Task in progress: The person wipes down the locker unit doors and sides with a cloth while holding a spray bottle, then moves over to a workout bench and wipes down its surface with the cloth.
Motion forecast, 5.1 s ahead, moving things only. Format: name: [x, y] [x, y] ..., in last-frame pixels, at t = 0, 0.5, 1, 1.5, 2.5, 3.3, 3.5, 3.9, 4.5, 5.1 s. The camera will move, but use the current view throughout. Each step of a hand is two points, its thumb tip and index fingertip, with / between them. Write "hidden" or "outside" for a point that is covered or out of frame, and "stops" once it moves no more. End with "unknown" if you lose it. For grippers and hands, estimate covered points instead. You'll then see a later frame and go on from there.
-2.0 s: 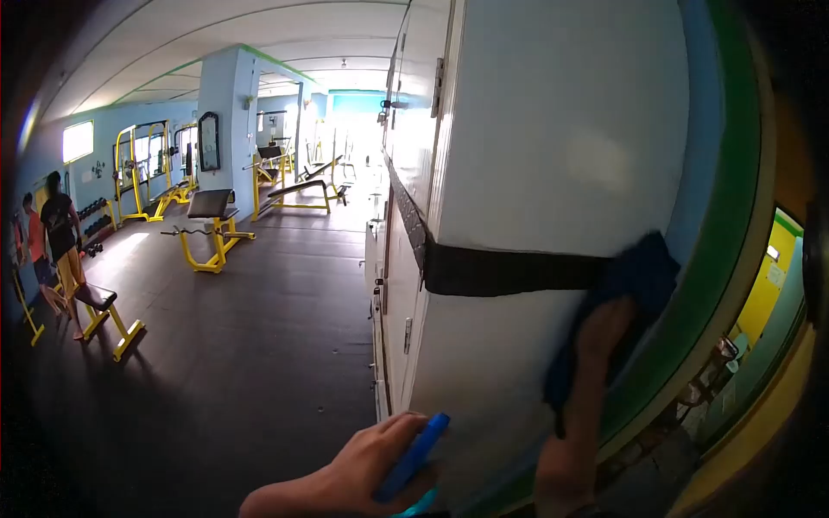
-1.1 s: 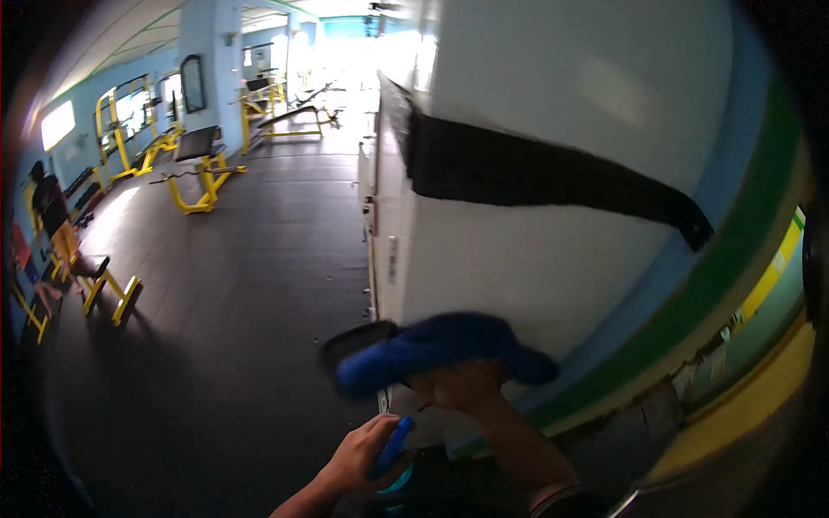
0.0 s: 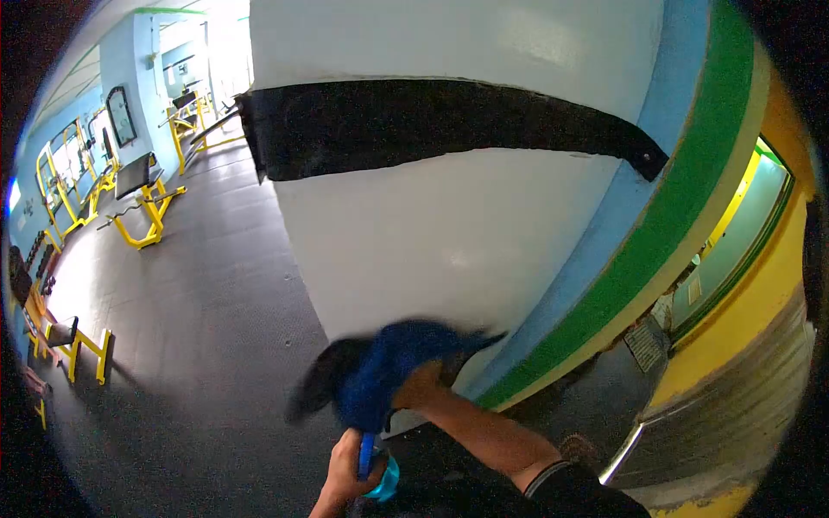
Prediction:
blue and gray cleaning cloth: [389, 363] [511, 304] [501, 333] [508, 322] [412, 402] [478, 373] [403, 394] [435, 390] [430, 406] [416, 404]
teal spray bottle with blue trigger: [376, 469] [379, 485] outside [414, 490] [390, 504] [389, 456] [393, 456] stops
left hand: [387, 459]/[377, 433] [392, 474]/[379, 451] [406, 511]/[393, 492] [421, 478]/[411, 458] [395, 493]/[383, 478] [396, 452]/[394, 437] [398, 451]/[393, 439] [401, 452]/[397, 442] stops
right hand: [358, 382]/[363, 341] [419, 327]/[452, 286] [448, 348]/[461, 327] [451, 334]/[461, 311] [402, 422]/[406, 400] [458, 362]/[477, 352] [377, 414]/[380, 401] [403, 396]/[425, 385] [402, 413]/[421, 398] [394, 419]/[402, 407]

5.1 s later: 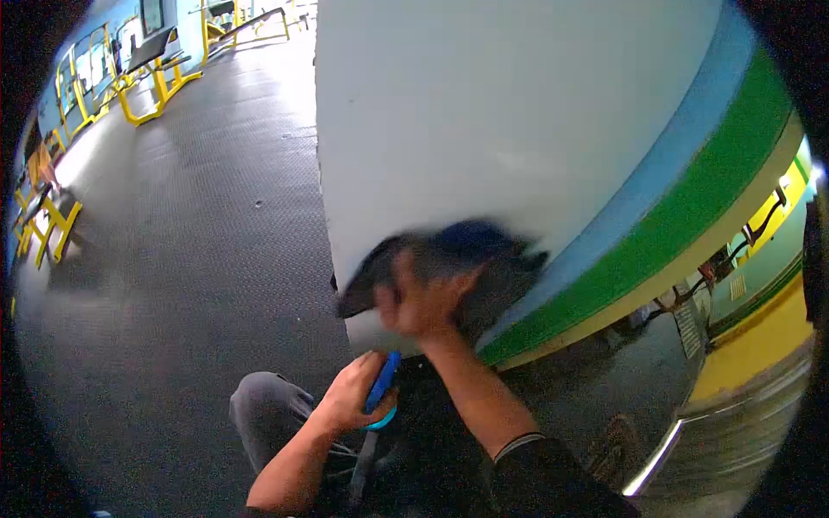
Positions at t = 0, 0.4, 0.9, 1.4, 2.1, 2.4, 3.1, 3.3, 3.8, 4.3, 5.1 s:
blue and gray cleaning cloth: [453, 265] [489, 312] [424, 346] [355, 362] [387, 342] [402, 354] [332, 355] [371, 350] [433, 383] [263, 119] hidden
teal spray bottle with blue trigger: [381, 399] [366, 424] [345, 409] [351, 423] [328, 403] [328, 414] [325, 405] [349, 413] [330, 424] hidden hidden
left hand: [391, 397]/[389, 363] [382, 428]/[392, 394] [352, 404]/[359, 376] [355, 418]/[359, 389] [332, 391]/[335, 372] [332, 399]/[333, 379] [327, 393]/[324, 366] [355, 402]/[351, 370] [341, 411]/[376, 359] unknown
right hand: [395, 298]/[421, 265] [464, 314]/[476, 292] [415, 342]/[422, 323] [342, 365]/[347, 348] [380, 339]/[386, 332] [405, 345]/[404, 345] [337, 331]/[337, 324] [358, 339]/[357, 321] [406, 393]/[392, 371] [756, 340]/[307, 104] unknown

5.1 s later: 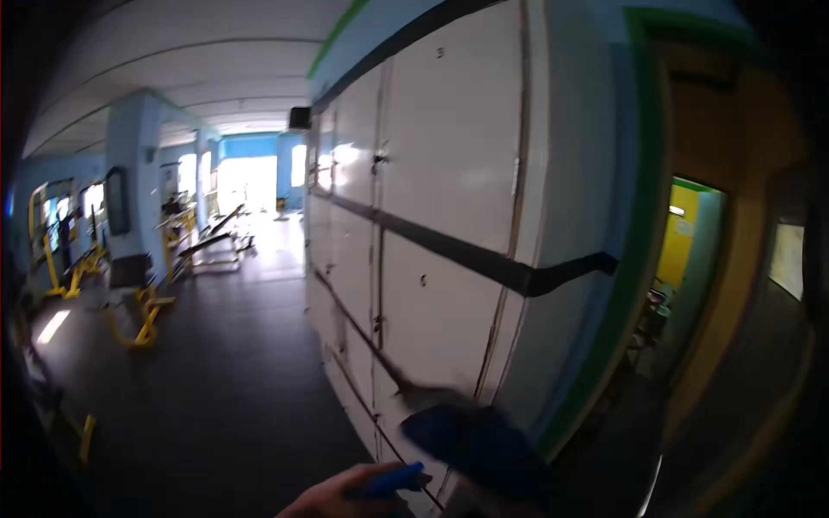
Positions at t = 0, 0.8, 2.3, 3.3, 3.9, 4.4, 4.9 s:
blue and gray cleaning cloth: [473, 440] [507, 178] [546, 11] [394, 126] [512, 179] [377, 182] [377, 183]
teal spray bottle with blue trigger: [386, 488] [419, 190] [311, 192] [317, 201] [312, 216] [318, 221] [316, 222]
left hand: [411, 514]/[431, 470] [438, 159]/[452, 158] [321, 188]/[326, 163] [325, 199]/[333, 173] [322, 215]/[329, 190] [326, 216]/[337, 195] [323, 219]/[333, 198]
right hand: [490, 443]/[487, 418] [484, 189]/[493, 159] [519, 9]/outside [378, 137]/[378, 108] [500, 142]/[532, 114] [378, 171]/[371, 157] [383, 161]/[378, 155]

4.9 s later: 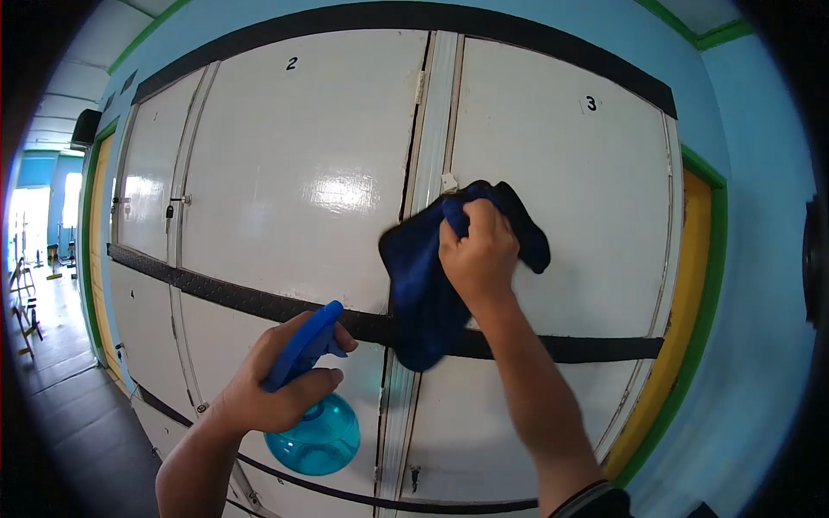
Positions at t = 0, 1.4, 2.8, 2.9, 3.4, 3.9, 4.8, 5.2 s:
blue and gray cleaning cloth: [443, 269] [458, 270] [451, 333] [502, 339] [459, 331] [626, 372] [587, 398] [529, 426]
teal spray bottle with blue trigger: [311, 399] [336, 400] [334, 410] [346, 413] [414, 421] [469, 473] outside outside
left hand: [331, 383]/[340, 320] [365, 378]/[378, 343] [349, 397]/[357, 338] [357, 400]/[369, 342] [421, 412]/[434, 355] [493, 459]/[500, 437] [387, 513]/[389, 488] outside/[429, 493]
right hand: [450, 222]/[457, 210] [467, 242]/[452, 217] [431, 321]/[465, 268] [484, 333]/[520, 285] [413, 366]/[435, 315] [629, 353]/[656, 338] [551, 391]/[597, 372] [506, 435]/[541, 405]

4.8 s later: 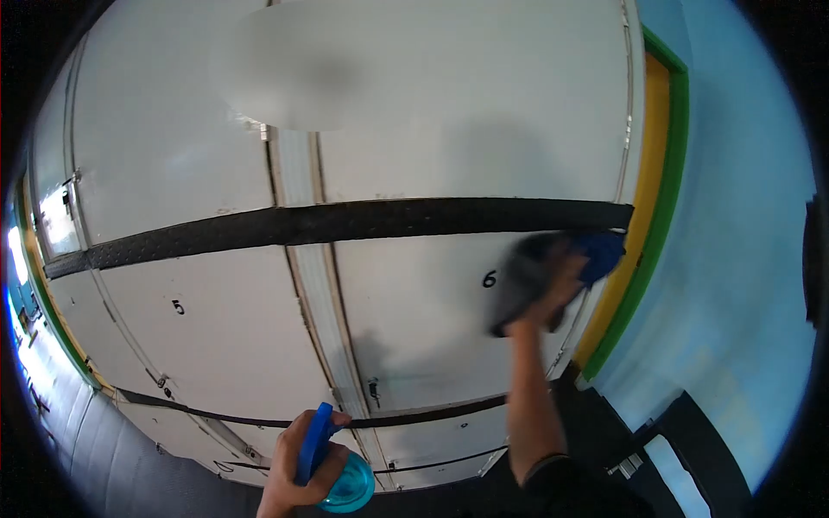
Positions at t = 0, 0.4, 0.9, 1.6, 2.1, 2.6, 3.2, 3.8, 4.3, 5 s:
blue and gray cleaning cloth: [551, 275] [487, 313] [405, 365] [419, 397] [492, 405] [379, 432] [348, 399] [481, 421] [378, 451] [485, 424]
teal spray bottle with blue trigger: [333, 466] [394, 467] [498, 457] [427, 495] [355, 515] outside outside outside outside [433, 505]
left hand: [339, 454]/[333, 422] [398, 454]/[383, 418] [505, 445]/[495, 421] [434, 485]/[428, 462] [361, 505]/[354, 483] [321, 516]/[316, 498] [319, 515]/[313, 493] outside/[374, 500] outside/[373, 506] [438, 498]/[435, 488]
right hand: [507, 269]/[558, 244] [464, 327]/[497, 286] [407, 393]/[390, 372] [419, 407]/[426, 387] [454, 402]/[488, 396] [351, 442]/[353, 428] [332, 414]/[327, 388] [477, 419]/[497, 409] [363, 461]/[377, 443] [456, 419]/[471, 407]

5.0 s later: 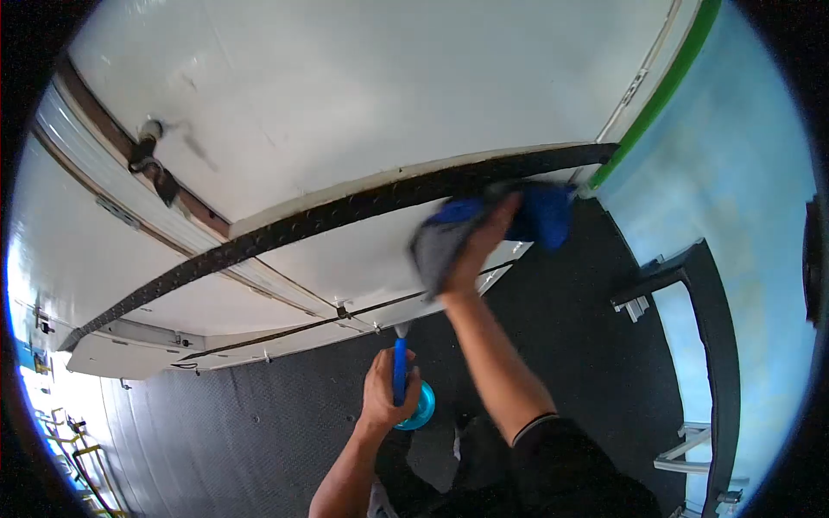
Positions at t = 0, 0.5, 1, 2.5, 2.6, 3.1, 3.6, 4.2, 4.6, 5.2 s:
blue and gray cleaning cloth: [486, 227] [468, 239] [321, 280] [356, 305] [355, 302] [454, 296] [464, 286] [377, 330] [458, 298] [466, 298]
teal spray bottle with blue trigger: [408, 391] [392, 379] [411, 367] [391, 376] [391, 375] [400, 379] [389, 387] [393, 386] [405, 380] [402, 383]
left hand: [415, 376]/[409, 356] [392, 375]/[388, 358] [412, 361]/[406, 347] [390, 370]/[381, 358] [389, 370]/[380, 357] [399, 374]/[391, 361] [386, 382]/[375, 370] [392, 381]/[382, 368] [405, 378]/[398, 363] [402, 379]/[395, 367]
right hand: [430, 219]/[456, 194] [451, 255]/[465, 237] [324, 310]/[318, 295] [357, 326]/[351, 315] [362, 325]/[364, 319] [432, 296]/[451, 280] [445, 289]/[449, 277] [363, 334]/[365, 329] [455, 292]/[473, 290] [468, 293]/[478, 293]

